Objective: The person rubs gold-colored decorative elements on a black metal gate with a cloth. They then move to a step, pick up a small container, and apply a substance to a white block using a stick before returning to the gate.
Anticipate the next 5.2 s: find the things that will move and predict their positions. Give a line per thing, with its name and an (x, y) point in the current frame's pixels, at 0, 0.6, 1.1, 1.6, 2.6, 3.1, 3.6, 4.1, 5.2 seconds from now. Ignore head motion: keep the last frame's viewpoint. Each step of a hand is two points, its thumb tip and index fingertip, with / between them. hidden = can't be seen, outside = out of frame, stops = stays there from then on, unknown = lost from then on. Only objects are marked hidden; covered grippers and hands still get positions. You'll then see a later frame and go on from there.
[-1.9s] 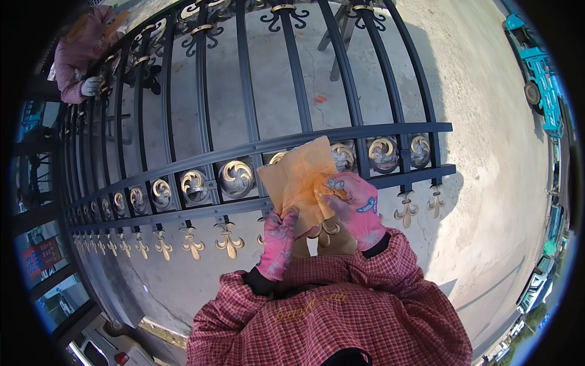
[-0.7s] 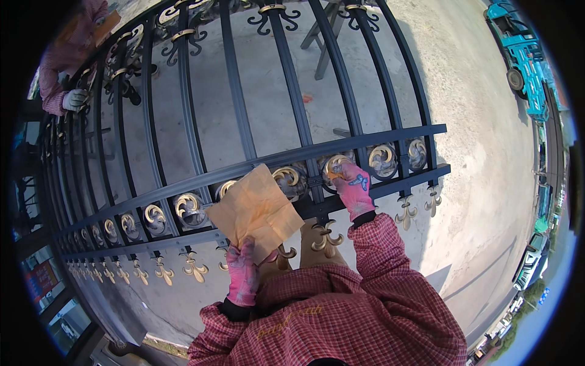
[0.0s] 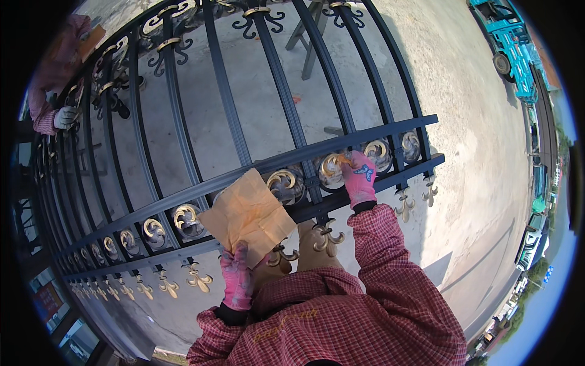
brown paper sheet: (249, 217) (239, 221) (237, 239) (202, 240) (193, 235) (193, 236) (178, 246) (178, 250) (171, 254)
small orange cloth pad: (344, 160) (337, 199) (265, 238) (285, 183) (300, 192) (205, 241) (246, 197) (237, 200) (209, 223)
left hand: (241, 246)/(239, 238) (231, 250)/(232, 242) (235, 264)/(235, 250) (196, 264)/(197, 253) (186, 260)/(187, 254) (190, 261)/(190, 250) (175, 269)/(176, 262) (176, 274)/(179, 268) (173, 278)/(171, 270)
right hand: (344, 166)/(348, 161) (338, 205)/(341, 195) (271, 253)/(262, 242) (289, 189)/(288, 179) (298, 193)/(303, 187) (209, 253)/(203, 241) (247, 205)/(249, 195) (239, 208)/(239, 199) (212, 231)/(210, 220)

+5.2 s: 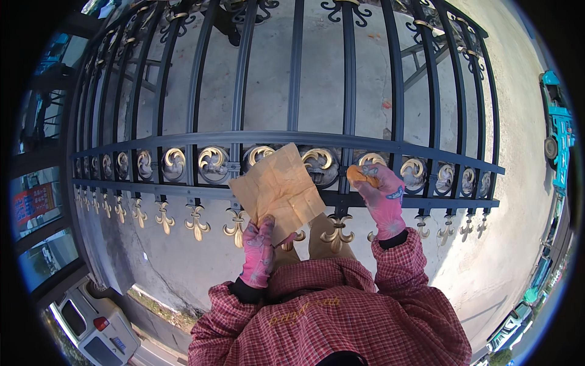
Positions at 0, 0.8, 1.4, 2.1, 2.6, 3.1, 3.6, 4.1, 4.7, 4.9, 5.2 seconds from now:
brown paper sheet: (278, 193) (222, 196) (222, 193) (220, 191) (213, 191) (211, 194) (221, 196) (226, 192) (198, 192) (195, 189) (192, 185)
small orange cloth pad: (357, 175) (324, 165) (331, 162) (331, 156) (314, 168) (340, 168) (338, 168) (251, 192) (277, 171) (276, 161) (279, 157)
left hand: (268, 222)/(267, 212) (210, 219)/(213, 212) (208, 220)/(211, 211) (206, 218)/(210, 210) (199, 214)/(205, 206) (198, 217)/(204, 208) (204, 220)/(207, 210) (213, 218)/(218, 206) (185, 211)/(191, 202) (180, 211)/(185, 201) (176, 208)/(182, 198)
right hand: (356, 184)/(359, 172) (323, 173)/(326, 162) (332, 167)/(336, 159) (332, 163)/(338, 159) (320, 176)/(321, 164) (337, 173)/(342, 167) (335, 175)/(341, 170) (249, 202)/(251, 189) (274, 178)/(279, 166) (280, 167)/(284, 158) (281, 162)/(284, 152)

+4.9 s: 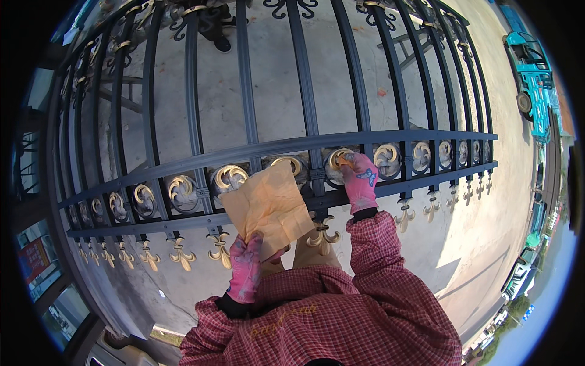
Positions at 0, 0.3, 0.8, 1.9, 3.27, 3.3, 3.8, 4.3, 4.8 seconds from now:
brown paper sheet: (268, 208) (265, 204) (256, 207) (255, 207) (231, 215) (229, 215) (210, 218) stops
small orange cloth pad: (342, 161) (345, 157) (351, 157) (354, 165) (299, 181) (299, 178) (291, 163) (305, 171) (304, 181)
left hand: (257, 238)/(255, 224) (254, 236)/(254, 222) (245, 236)/(247, 227) (242, 237)/(239, 226) (228, 244)/(228, 233) (224, 243)/(225, 232) (201, 245)/(205, 234) (200, 240)/(202, 230) (200, 240)/(202, 228)
right hand: (347, 166)/(350, 157) (348, 161)/(349, 151) (348, 165)/(349, 154) (355, 165)/(361, 166) (301, 191)/(302, 180) (301, 187)/(301, 176) (298, 167)/(297, 158) (306, 176)/(309, 170) (304, 181)/(309, 177)

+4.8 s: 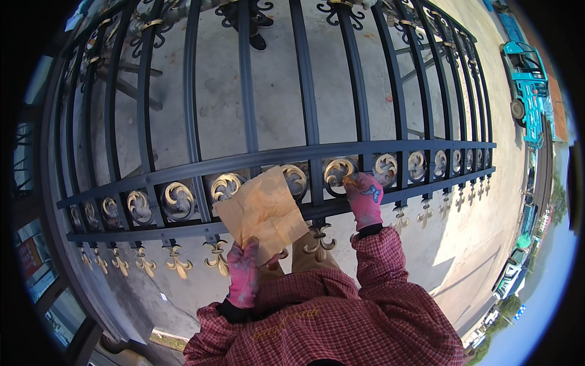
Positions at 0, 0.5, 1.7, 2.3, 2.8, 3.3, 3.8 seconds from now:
brown paper sheet: (261, 214) (259, 215) (230, 234) (219, 236) (204, 236) (202, 233) (194, 231)
small orange cloth pad: (348, 181) (332, 172) (304, 190) (285, 172) (300, 179) (308, 180) (253, 205)
left hand: (252, 242)/(251, 229) (249, 245)/(248, 235) (223, 259)/(224, 246) (215, 264)/(213, 251) (199, 262)/(197, 249) (195, 261)/(193, 246) (188, 258)/(189, 246)
right hand: (349, 181)/(353, 178) (337, 178)/(337, 167) (304, 198)/(304, 187) (291, 176)/(292, 169) (299, 183)/(302, 177) (309, 182)/(314, 179) (255, 212)/(255, 200)

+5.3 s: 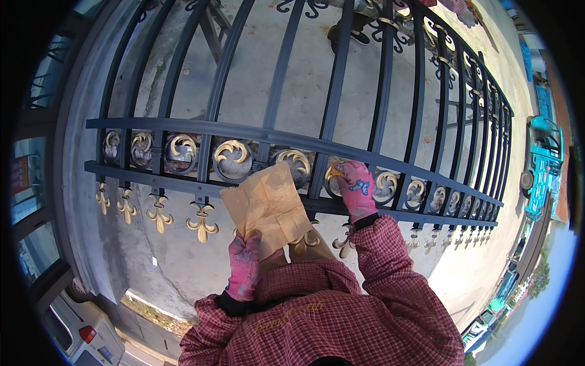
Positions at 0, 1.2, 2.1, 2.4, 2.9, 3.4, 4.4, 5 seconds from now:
brown paper sheet: (266, 209) (257, 201) (214, 200) (208, 198) (207, 190) (204, 191) (199, 190) (180, 194)
small orange cloth pad: (335, 171) (353, 179) (294, 185) (290, 164) (295, 167) (300, 171) (297, 174) (190, 203)
left hand: (257, 233)/(257, 223) (247, 227)/(247, 215) (199, 223)/(205, 209) (193, 220)/(198, 207) (192, 214)/(196, 203) (189, 214)/(194, 204) (189, 216)/(191, 202) (168, 218)/(174, 203)
right hand: (342, 177)/(342, 168) (351, 186)/(354, 178) (293, 194)/(296, 182) (297, 168)/(301, 158) (294, 174)/(296, 163) (299, 173)/(303, 165) (298, 177)/(301, 168) (197, 216)/(186, 203)

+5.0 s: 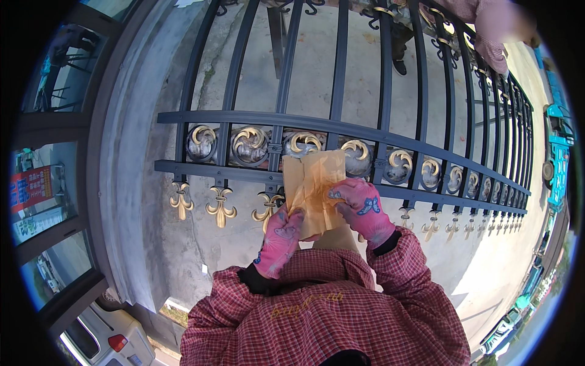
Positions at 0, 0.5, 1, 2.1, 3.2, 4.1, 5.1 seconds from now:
brown paper sheet: (314, 189) (277, 191) (273, 187) (270, 185) (230, 186) (225, 182) (216, 181)
small orange cloth pad: (331, 197) (358, 167) (344, 157) (366, 156) (241, 194) (305, 146) (301, 162)
left hand: (300, 215)/(304, 199) (260, 211)/(264, 201) (258, 209)/(258, 196) (257, 208)/(255, 197) (215, 208)/(224, 194) (208, 202)/(213, 192) (202, 203)/(205, 196)
right hand: (336, 209)/(329, 197) (355, 179)/(356, 166) (351, 163)/(348, 154) (365, 164)/(368, 161) (251, 212)/(244, 198) (313, 151)/(312, 142) (305, 163)/(305, 153)

